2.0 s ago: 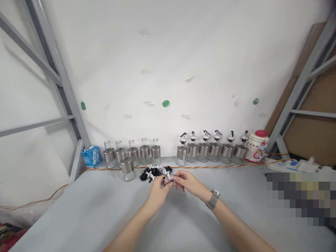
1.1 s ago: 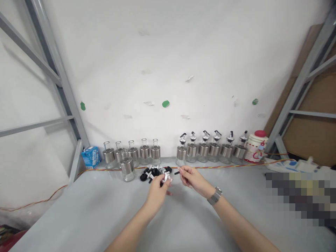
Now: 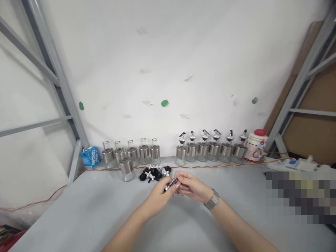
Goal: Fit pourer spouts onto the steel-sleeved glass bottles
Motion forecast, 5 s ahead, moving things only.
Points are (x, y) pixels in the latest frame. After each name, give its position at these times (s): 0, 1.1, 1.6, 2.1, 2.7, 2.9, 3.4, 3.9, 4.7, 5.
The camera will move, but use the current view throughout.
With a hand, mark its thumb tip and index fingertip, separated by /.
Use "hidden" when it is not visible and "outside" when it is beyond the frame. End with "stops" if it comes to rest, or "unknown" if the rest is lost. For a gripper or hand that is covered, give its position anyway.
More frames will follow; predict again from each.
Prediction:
chrome pourer spout with black stopper: (169, 187) (168, 189) (168, 190) (169, 191) (169, 192) (169, 192) (170, 195) (169, 195) (166, 189) (165, 189)
left hand: (179, 185)/(180, 186) (176, 187)/(174, 195) (178, 187)/(178, 193) (177, 188)/(177, 193) (175, 190)/(175, 197) (176, 187)/(175, 197) (173, 180)/(176, 197) (173, 180)/(173, 197) (168, 174)/(169, 195) (168, 173)/(169, 196)
right hand: (178, 175)/(180, 182) (176, 177)/(179, 184) (178, 178)/(180, 185) (177, 177)/(179, 185) (177, 177)/(180, 185) (178, 177)/(181, 186) (177, 178)/(181, 183) (175, 178)/(178, 180) (174, 175)/(174, 173) (176, 170)/(176, 174)

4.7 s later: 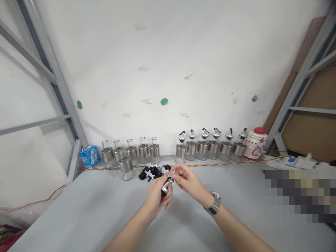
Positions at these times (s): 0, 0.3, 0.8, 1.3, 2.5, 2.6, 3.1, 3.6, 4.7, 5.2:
steel-sleeved glass bottle: (126, 166) (126, 166) (126, 166) (126, 166) (126, 167) (125, 169) (150, 189) (162, 190) (160, 194) (160, 194)
chrome pourer spout with black stopper: (166, 188) (165, 188) (165, 184) (161, 186) (121, 146) (122, 146) (149, 161) (162, 165) (159, 168) (161, 171)
small black spout flip cap: (169, 181) (169, 180) (166, 177) hidden (119, 139) (121, 139) (148, 154) (161, 157) (156, 161) (159, 164)
left hand: (167, 173)/(169, 194) (167, 172)/(168, 194) (166, 171)/(170, 180) (166, 171)/(160, 185) (120, 141)/(125, 143) (123, 143)/(126, 145) (149, 155)/(153, 160) (159, 162)/(166, 161) (161, 168)/(166, 167) (163, 170)/(168, 173)
right hand: (173, 174)/(174, 172) (175, 169)/(175, 173) (179, 163)/(176, 170) (178, 164)/(175, 171) (173, 168)/(172, 175) (173, 168)/(172, 176) (162, 193)/(159, 177) (161, 198)/(160, 175) (158, 206)/(159, 171) (159, 205)/(160, 170)

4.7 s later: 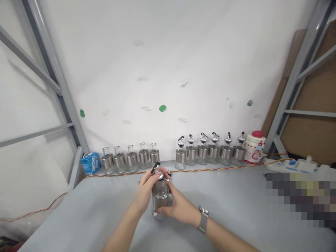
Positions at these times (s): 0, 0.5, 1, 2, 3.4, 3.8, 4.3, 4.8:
steel-sleeved glass bottle: (161, 201) (161, 200) (164, 193) (164, 197) (167, 195) (166, 201) (164, 200) (164, 199)
chrome pourer spout with black stopper: (159, 174) (161, 177) (164, 169) (163, 174) stops
small black spout flip cap: (156, 167) (159, 170) (165, 163) (163, 168) stops
left hand: (161, 173)/(166, 173) (163, 176)/(168, 179) (167, 179)/(167, 170) (168, 177)/(166, 172) (169, 180)/(164, 167) (168, 185)/(165, 171) (165, 181)/(164, 169) (163, 180)/(164, 170)
right hand: (158, 213)/(159, 177) (159, 213)/(160, 176) (162, 200)/(163, 179) (159, 205)/(158, 179) (161, 203)/(162, 180) (165, 188)/(164, 172) (165, 184)/(164, 172) (164, 184)/(164, 172)

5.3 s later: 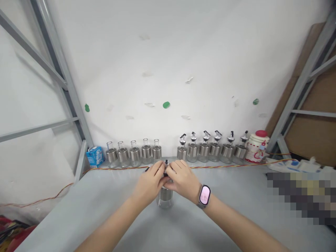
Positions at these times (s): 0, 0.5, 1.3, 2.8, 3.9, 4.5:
steel-sleeved glass bottle: (166, 194) (166, 191) (165, 195) hidden (169, 152) (169, 153)
chrome pourer spout with black stopper: (166, 168) (167, 167) (165, 169) hidden (170, 140) (170, 140)
small black spout flip cap: (166, 162) (167, 161) (165, 163) hidden (170, 134) (171, 135)
left hand: (166, 178)/(168, 166) (166, 174)/(168, 166) (173, 175)/(170, 168) unknown
right hand: (164, 179)/(167, 174) (164, 175)/(167, 173) (183, 170)/(170, 160) (179, 176)/(172, 164) (167, 154)/(172, 145) (173, 157)/(175, 148)

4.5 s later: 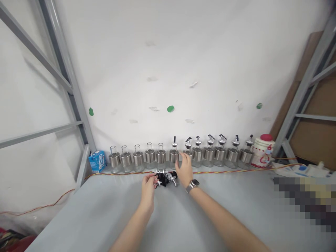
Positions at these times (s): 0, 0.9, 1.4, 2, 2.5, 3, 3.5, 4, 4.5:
steel-sleeved glass bottle: (161, 157) (158, 162) (132, 170) (136, 173) stops
chrome pourer spout: hidden hidden (173, 180) (174, 181) (179, 176) (179, 177) (171, 184) (171, 186) (172, 183)
black rubber stopper: hidden hidden (148, 182) hidden hidden hidden (161, 177) (165, 177) (164, 182)
left hand: (156, 176)/(155, 174) (161, 177)/(151, 162) (142, 170)/(131, 166) (150, 173)/(146, 167) (151, 183)/(150, 180) unknown
right hand: (177, 161)/(178, 152) (155, 166)/(160, 151) (181, 173)/(178, 166) (176, 184)/(176, 181) (179, 173)/(184, 175) (180, 175)/(181, 172) (173, 190)/(170, 174) (172, 190)/(172, 176) (172, 185)/(174, 180)

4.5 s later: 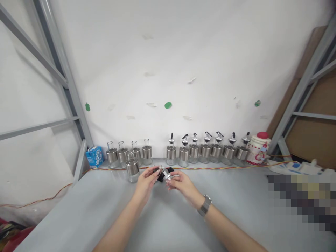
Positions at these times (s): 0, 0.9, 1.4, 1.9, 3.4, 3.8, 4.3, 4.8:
chrome pourer spout: (168, 178) (171, 179) (172, 177) (169, 180) (168, 179) (170, 179) (170, 179) (177, 185)
black rubber stopper: (161, 177) (166, 179) (163, 179) (164, 180) (163, 179) (166, 179) (165, 179) (174, 186)
left hand: (159, 172)/(159, 166) (166, 183)/(167, 176) (166, 177)/(164, 177) (163, 172)/(165, 185) (163, 172)/(164, 181) (166, 175)/(167, 183) (167, 176)/(167, 185) (173, 182)/(175, 194)
right hand: (168, 180)/(170, 175) (175, 181)/(172, 183) (173, 181)/(174, 180) (173, 182)/(171, 183) (172, 183)/(168, 183) (176, 180)/(171, 180) (175, 180)/(171, 184) (177, 172)/(181, 183)

